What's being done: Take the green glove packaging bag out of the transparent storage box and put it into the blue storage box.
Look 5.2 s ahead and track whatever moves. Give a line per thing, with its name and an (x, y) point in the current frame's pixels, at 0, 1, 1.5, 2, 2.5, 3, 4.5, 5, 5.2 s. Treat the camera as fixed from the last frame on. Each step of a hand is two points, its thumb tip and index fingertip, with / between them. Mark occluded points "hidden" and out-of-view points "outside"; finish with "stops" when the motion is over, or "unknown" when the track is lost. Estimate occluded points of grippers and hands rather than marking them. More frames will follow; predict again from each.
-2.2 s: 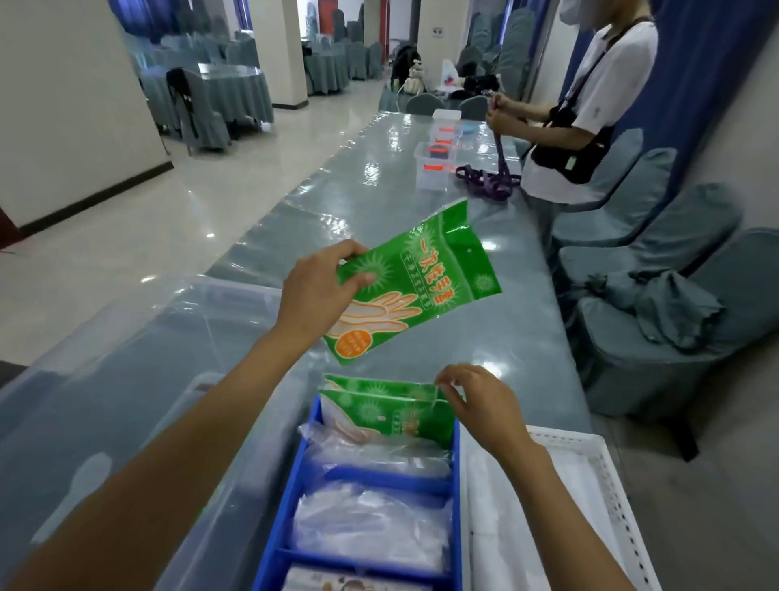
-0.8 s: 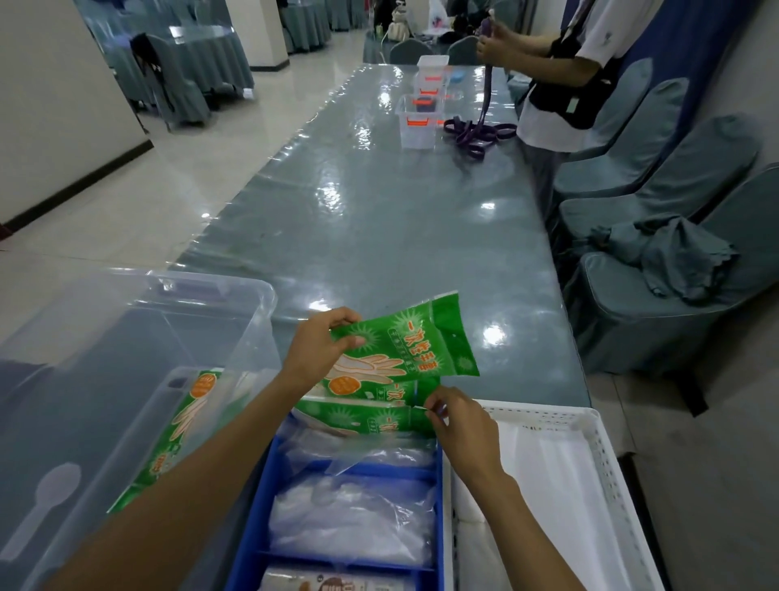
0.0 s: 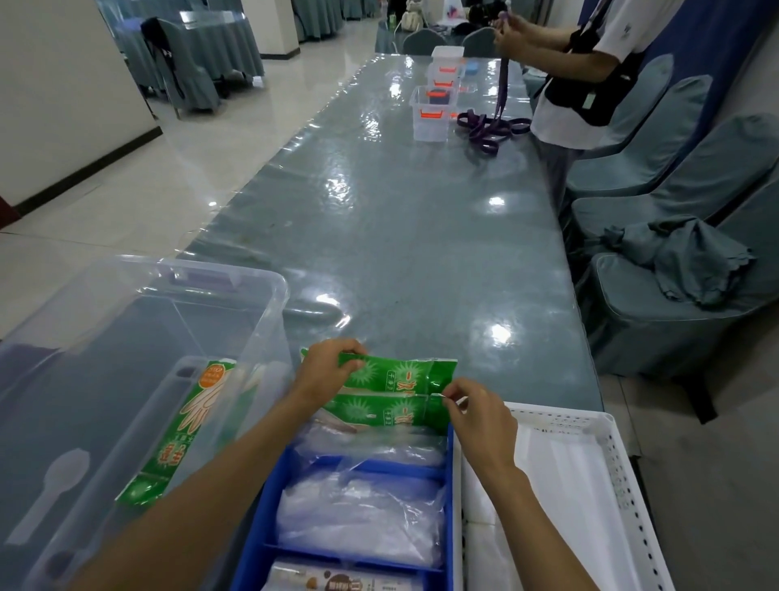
green glove packet: (380, 412) (390, 412) (402, 408) stops
clear plastic bag bundle: (371, 445) (371, 445) (364, 445) (360, 451) (364, 441) (371, 451) (406, 452) stops
left hand: (360, 361)/(366, 354) (368, 402)/(373, 384) (344, 447)/(339, 421) (350, 446)/(349, 435) (362, 442)/(353, 418) (354, 448)/(359, 442) (212, 418)/(220, 388) (116, 384)/(130, 374) (148, 374)/(161, 361)
right hand: (444, 397)/(444, 397) (442, 394)/(442, 378) (392, 454)/(389, 419) (383, 450)/(385, 447) (387, 430)/(396, 444) (397, 455)/(390, 440) (291, 405)/(281, 374) (172, 365)/(166, 339) (170, 363)/(173, 339)

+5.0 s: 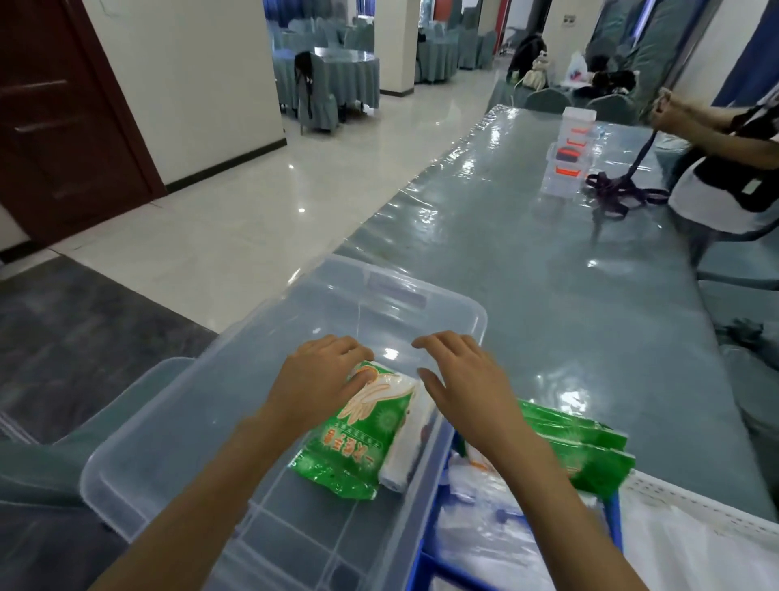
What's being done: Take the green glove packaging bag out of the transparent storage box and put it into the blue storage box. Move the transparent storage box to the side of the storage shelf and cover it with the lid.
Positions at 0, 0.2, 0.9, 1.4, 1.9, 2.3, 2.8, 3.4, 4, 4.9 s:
transparent storage box: (298, 445) (298, 445) (298, 445) (298, 445) (298, 445) (298, 445) (324, 423) (307, 410) (315, 507) hidden
green glove packet: (357, 433) (357, 433) (363, 424) (355, 429) (350, 429) (350, 429) (350, 429) (329, 417) (382, 496) hidden
white plastic bag roll: (408, 441) (408, 441) (408, 441) (408, 441) (408, 441) (408, 441) (408, 441) (396, 433) (506, 585) hidden
left hand: (370, 370)/(367, 363) (368, 365)/(367, 355) (393, 427)/(399, 401) (369, 418)/(380, 393) (347, 388)/(362, 358) (247, 405)/(266, 356) (208, 399)/(210, 337) (186, 334)/(215, 295) (196, 330)/(248, 269) unknown
right hand: (422, 366)/(415, 341) (403, 362)/(401, 341) (410, 361)/(408, 353) (412, 363)/(408, 355) (393, 397)/(394, 381) (376, 477)/(392, 439) (366, 481)/(439, 462) (361, 480)/(390, 460) outside unknown

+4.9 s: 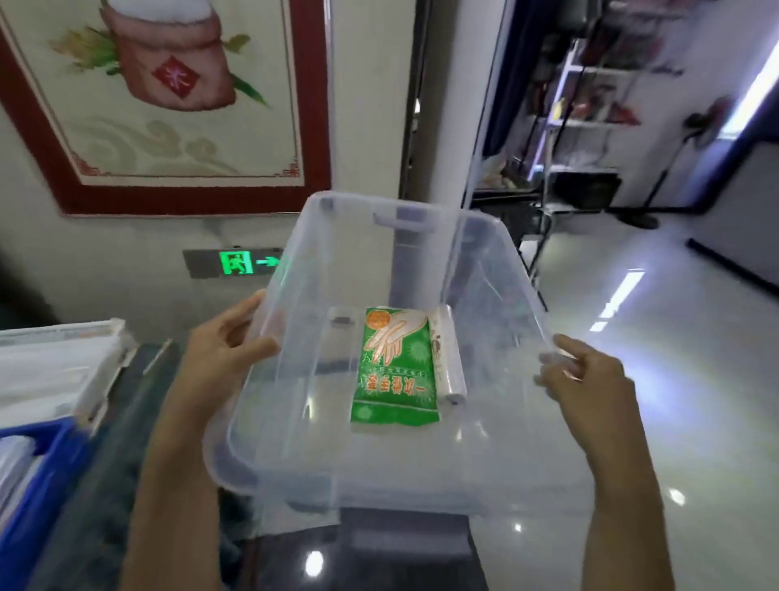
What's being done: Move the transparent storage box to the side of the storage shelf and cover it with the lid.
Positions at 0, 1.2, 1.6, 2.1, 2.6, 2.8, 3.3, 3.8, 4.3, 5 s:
transparent storage box: (399, 366) outside outside outside outside outside outside outside outside outside
green glove packet: (396, 367) outside outside outside outside outside outside outside outside outside
white plastic bag roll: (448, 353) outside outside outside outside outside outside outside outside outside
left hand: (284, 354)/(273, 294) (767, 317)/outside outside outside outside outside outside outside outside outside
right hand: (546, 368)/(547, 337) outside outside outside outside outside outside outside outside outside

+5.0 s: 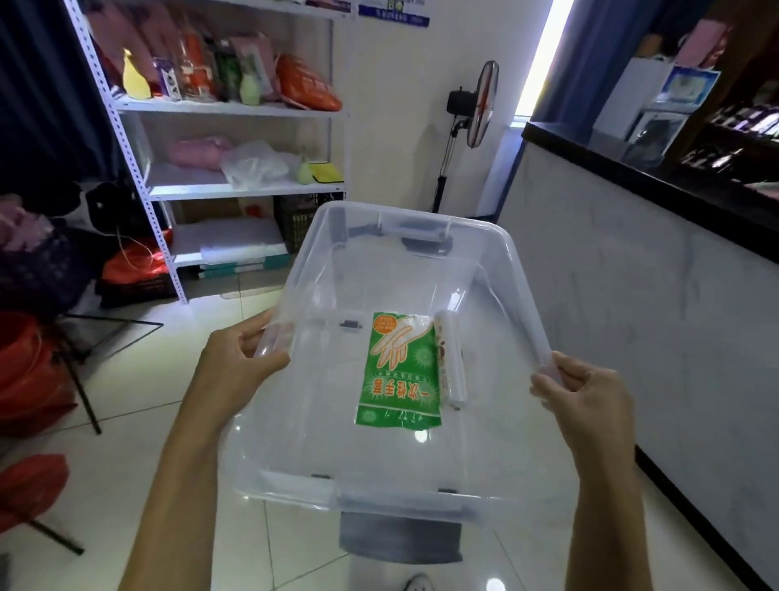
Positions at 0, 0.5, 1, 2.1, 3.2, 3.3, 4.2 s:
transparent storage box: (399, 368) (381, 226) (342, 192) (341, 144) (271, 163) (268, 166) (255, 235)
green glove packet: (400, 370) (374, 247) (339, 218) (336, 167) (264, 189) (260, 192) (250, 259)
white plastic bag roll: (452, 358) (406, 225) (362, 195) (351, 145) (268, 157) (262, 160) (246, 231)
left hand: (295, 355)/(290, 308) (317, 225)/(308, 195) (295, 184)/(281, 175) (307, 146)/(299, 135) (263, 176)/(250, 175) (264, 179)/(253, 178) (260, 249)/(251, 252)
right hand: (528, 377)/(549, 357) (453, 223)/(452, 217) (399, 183)/(397, 178) (376, 134)/(374, 132) (286, 143)/(283, 143) (279, 145)/(272, 145) (258, 215)/(251, 213)

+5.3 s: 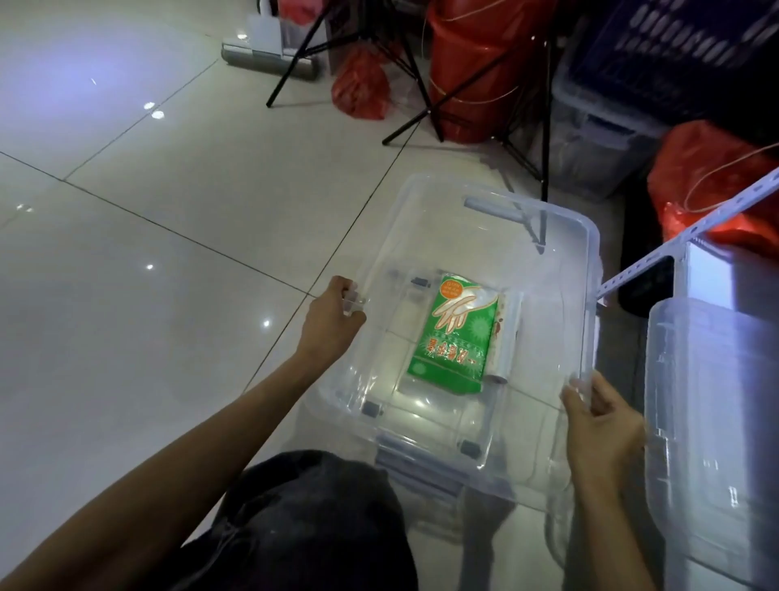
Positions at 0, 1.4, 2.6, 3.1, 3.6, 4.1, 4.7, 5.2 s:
green glove packet: (456, 335) (464, 352) stops
white plastic bag roll: (504, 334) (510, 368) stops
transparent box lid: (724, 439) (724, 439) outside (743, 422) (686, 416) (565, 376) (464, 372) (462, 378)
left hand: (361, 311)/(354, 289) (537, 355)/(553, 324) (688, 331)/(690, 294) (594, 320)/(588, 290) (532, 319)/(520, 305) (431, 324)/(415, 311) (350, 371)/(335, 354) (354, 394)/(339, 371)
right hand: (566, 386)/(591, 371) (637, 450)/(667, 426) (692, 498)/(761, 533) (687, 514)/(761, 533) (678, 546)/(728, 526) (612, 477)/(647, 450) (547, 452)/(572, 416) (558, 469)/(585, 430)

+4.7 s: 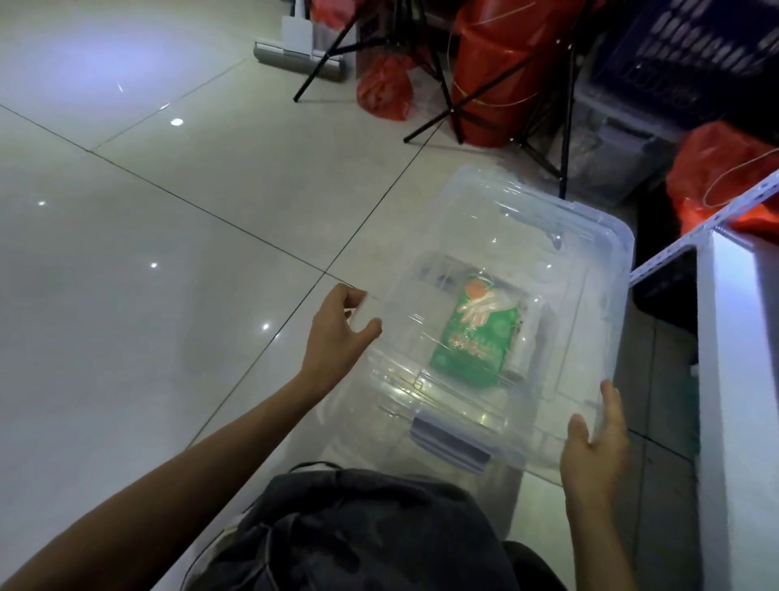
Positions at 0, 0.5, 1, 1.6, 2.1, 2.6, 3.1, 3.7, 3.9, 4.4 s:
transparent storage box: (477, 329) (477, 329) (477, 329) (477, 329) (477, 329) (477, 329) (477, 329) (477, 329) (491, 319) (482, 311)
green glove packet: (477, 331) (477, 331) (477, 331) (477, 331) (477, 331) (477, 331) (477, 331) (477, 331) (477, 331) (481, 312)
transparent box lid: (499, 319) (496, 327) (505, 318) (505, 310) (505, 310) (505, 311) (508, 312) (504, 307) (501, 308) (489, 292)
left hand: (379, 320)/(365, 302) (383, 343)/(368, 319) (398, 336)/(400, 315) (421, 425)/(455, 378) (438, 408)/(456, 374) (446, 398)/(457, 380) (456, 399)/(446, 396) (466, 396)/(458, 383) (455, 387)/(454, 382) (438, 352)/(431, 346)
right hand: (577, 415)/(604, 378) (589, 434)/(617, 393) (588, 427)/(618, 390) (514, 413)/(534, 372) (517, 412)/(528, 375) (480, 424)/(489, 399) (479, 424)/(490, 424) (488, 412)/(492, 395) (481, 407)/(481, 393) (503, 431)/(486, 391)

